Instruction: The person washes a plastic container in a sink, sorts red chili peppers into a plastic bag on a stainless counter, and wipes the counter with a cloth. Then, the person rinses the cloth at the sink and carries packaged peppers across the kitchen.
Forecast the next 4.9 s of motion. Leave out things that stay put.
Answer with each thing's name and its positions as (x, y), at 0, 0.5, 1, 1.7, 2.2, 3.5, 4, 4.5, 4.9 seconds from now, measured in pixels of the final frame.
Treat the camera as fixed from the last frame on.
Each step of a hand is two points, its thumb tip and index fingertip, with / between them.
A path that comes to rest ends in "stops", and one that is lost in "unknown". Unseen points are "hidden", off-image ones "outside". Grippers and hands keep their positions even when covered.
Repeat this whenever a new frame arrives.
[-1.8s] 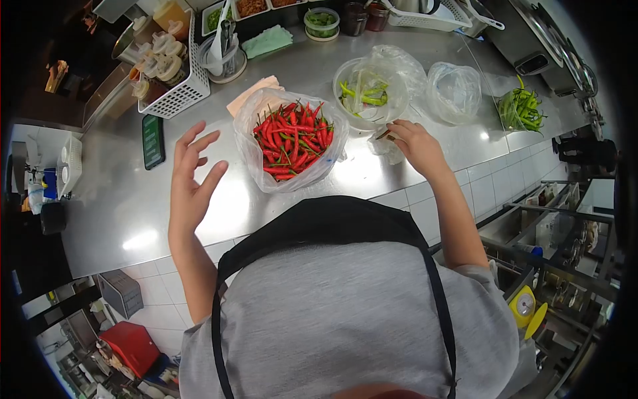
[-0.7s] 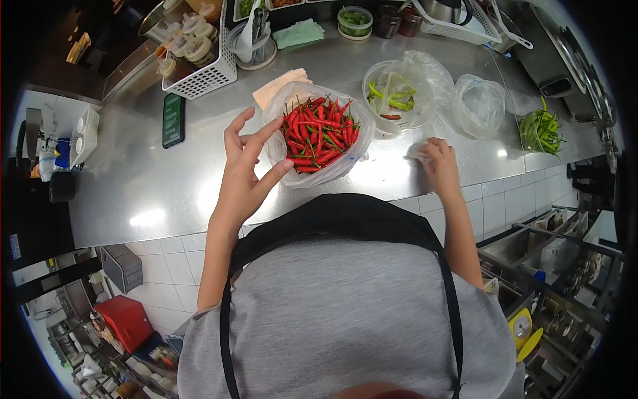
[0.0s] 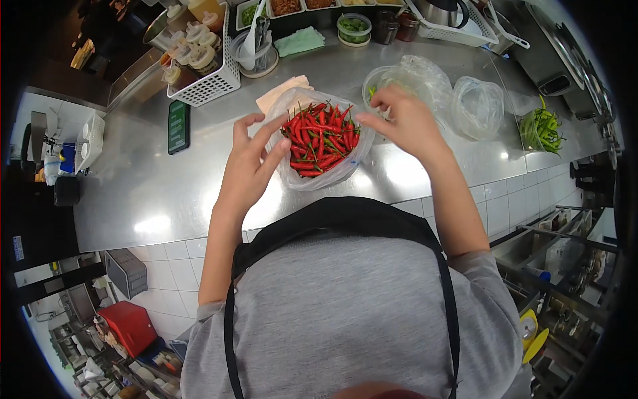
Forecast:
plastic bag of red chili peppers: (322, 138) (317, 132) (320, 134) (339, 142) (329, 141) (324, 148) (324, 154) (325, 149) (329, 152)
small clear plastic wrapper: (387, 110) hidden hidden hidden (412, 97) stops
left hand: (289, 144)/(284, 120) (257, 113)/(266, 79) (255, 136)/(248, 128) (228, 102)/(236, 102) (278, 112)/(269, 69) (300, 109)/(302, 87) (309, 118)/(317, 101) (277, 120)/(272, 119) (315, 98)/(318, 67)
right hand: (365, 120)/(377, 110) (376, 98)/(381, 97) (397, 121)/(403, 106) (396, 90)/(404, 93) (347, 107)/(331, 66) (329, 117)/(325, 112) (323, 110)/(323, 103) (356, 137)/(366, 133) (450, 86)/(421, 72)

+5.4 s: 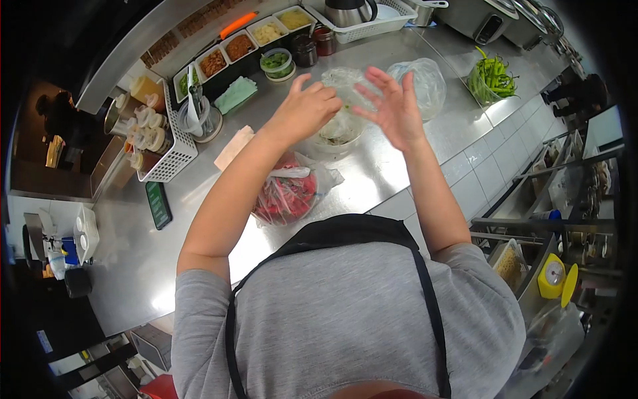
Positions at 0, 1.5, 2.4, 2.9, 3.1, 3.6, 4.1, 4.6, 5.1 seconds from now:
round clear plastic container: (337, 128) (280, 70) (177, 194) (276, 120) (269, 118) (251, 110) (263, 112) (237, 112) (164, 177)
crumpled clear plastic bag: (344, 83) (274, 71) (174, 198) (271, 125) (264, 122) (246, 114) (258, 117) (232, 119) (162, 182)
small dark chili stem: hidden (363, 124) (363, 124) (363, 124) (363, 124) (364, 123) (354, 97) (254, 64) hidden
left hand: (334, 114)/(335, 109) (245, 79)/(247, 59) (156, 223)/(147, 204) (238, 131)/(235, 104) (237, 133)/(237, 110) (220, 129)/(221, 110) (232, 132)/(230, 110) (210, 136)/(207, 113) (150, 207)/(142, 191)
right hand: (409, 74)/(372, 68) (372, 84)/(372, 79) (359, 111)/(362, 108) (248, 99)/(247, 89) (260, 83)/(257, 76) (371, 126)/(369, 120) (355, 101)/(357, 99) (271, 72)/(261, 71) (254, 158)/(237, 157)

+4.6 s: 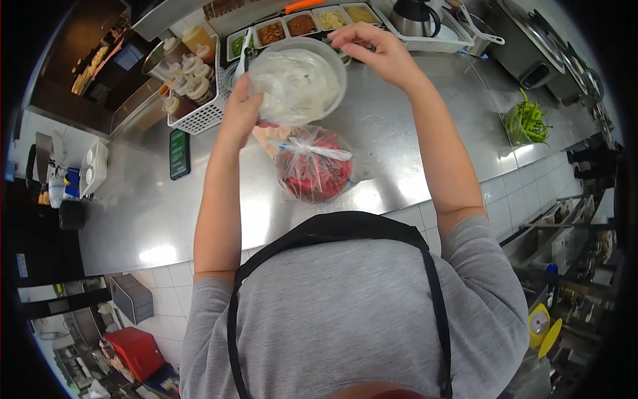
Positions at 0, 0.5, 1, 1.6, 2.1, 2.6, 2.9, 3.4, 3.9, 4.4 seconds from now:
round clear plastic container: (297, 81) (203, 122) (208, 148) (212, 150) (210, 188) (214, 266) (236, 282) (257, 251) (256, 279) (248, 319)
peach cleaning cloth: (269, 138) (274, 121) (482, 109) (485, 127) (400, 147) (436, 143) (452, 201) (455, 154) (481, 75) (369, 185)
crumpled clear plastic bag: (292, 85) (200, 127) (205, 152) (209, 155) (208, 192) (212, 270) (233, 285) (253, 257) (254, 284) (249, 323)
left hand: (265, 95)/(267, 73) (179, 149)/(175, 131) (188, 172)/(183, 155) (190, 170)/(187, 159) (198, 223)/(183, 203) (203, 293)/(193, 278) (224, 304)/(215, 290) (249, 281)/(237, 269) (252, 314)/(239, 301) (253, 349)/(238, 338)
right hand: (345, 52)/(337, 49) (292, 133)/(276, 127) (479, 111)/(486, 108) (474, 128)/(479, 118) (392, 162)/(380, 150) (426, 144)/(427, 135) (448, 195)/(451, 182) (440, 161)/(437, 145) (464, 73)/(465, 65) (362, 205)/(346, 192)

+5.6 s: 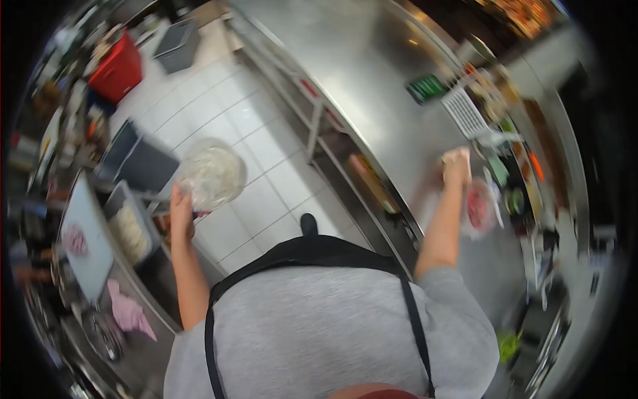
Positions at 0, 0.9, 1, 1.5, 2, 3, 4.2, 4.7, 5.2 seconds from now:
round clear plastic container: (210, 174) (117, 155) (107, 152) (101, 108) (90, 124) (96, 84) (117, 11) outside outside
peach cleaning cloth: (458, 164) (230, 115) (245, 118) (187, 75) (155, 54) (173, 31) (125, 12) outside outside
crumpled clear plastic bag: (207, 177) (131, 166) (120, 164) (111, 120) (96, 135) (98, 94) (119, 17) outside hidden
left hand: (191, 193)/(191, 178) (123, 179)/(118, 172) (112, 176)/(109, 170) (106, 129)/(105, 130) (95, 139)/(95, 143) (96, 95)/(95, 99) (116, 21)/(116, 22) (127, 3)/(129, 5) outside
right hand: (453, 159)/(456, 156) (235, 111)/(233, 110) (248, 116)/(248, 116) (245, 97)/(249, 98) (154, 53)/(157, 53) (166, 33)/(171, 35) (124, 13)/(124, 12) outside outside

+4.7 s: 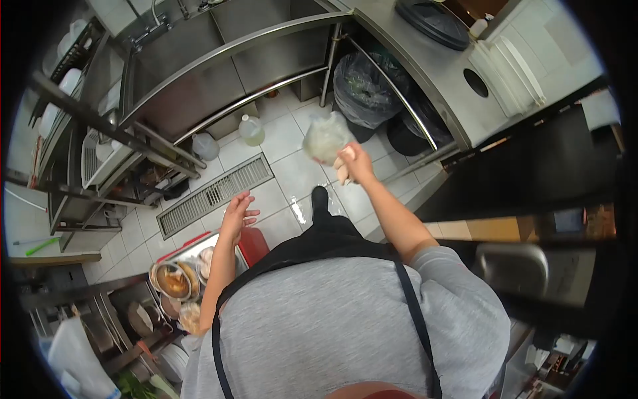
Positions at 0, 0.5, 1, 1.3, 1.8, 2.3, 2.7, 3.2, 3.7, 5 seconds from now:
round clear plastic container: (328, 139) (362, 91) stops
peach cleaning cloth: (344, 168) (345, 79) outside outside outside (251, 4) (252, 6) (250, 10) (254, 4) (253, 4)
left hand: (246, 197)/(247, 193) (252, 113)/(252, 115) (234, 14)/(236, 17) (225, 3)/(225, 5) (234, 1)/(232, 4) (250, 7)/(245, 7) (248, 4)/(244, 5) (241, 9)/(239, 9) outside/(249, 0) (250, 2)/(250, 2)
right hand: (339, 154)/(345, 150) (338, 69)/(343, 64) outside outside outside (247, 0)/(246, 2) (248, 4)/(250, 4) (251, 4)/(253, 7) (254, 7)/(255, 10) outside

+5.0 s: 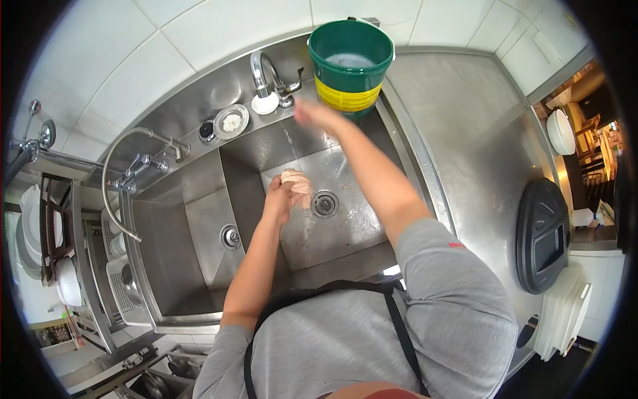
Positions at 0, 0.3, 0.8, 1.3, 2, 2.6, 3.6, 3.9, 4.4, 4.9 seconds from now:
peach cleaning cloth: (297, 187) (297, 195) (332, 212) (331, 232) outside outside outside outside outside outside
left hand: (291, 182)/(291, 175) (277, 184)/(287, 183) (328, 190)/(336, 189) (347, 218)/(348, 224) (456, 318)/(443, 319) outside outside outside outside outside
right hand: (296, 102)/(296, 116) (306, 181)/(299, 185) (328, 201)/(336, 186) (314, 238)/(319, 234) (410, 326)/(418, 318) outside outside outside outside outside

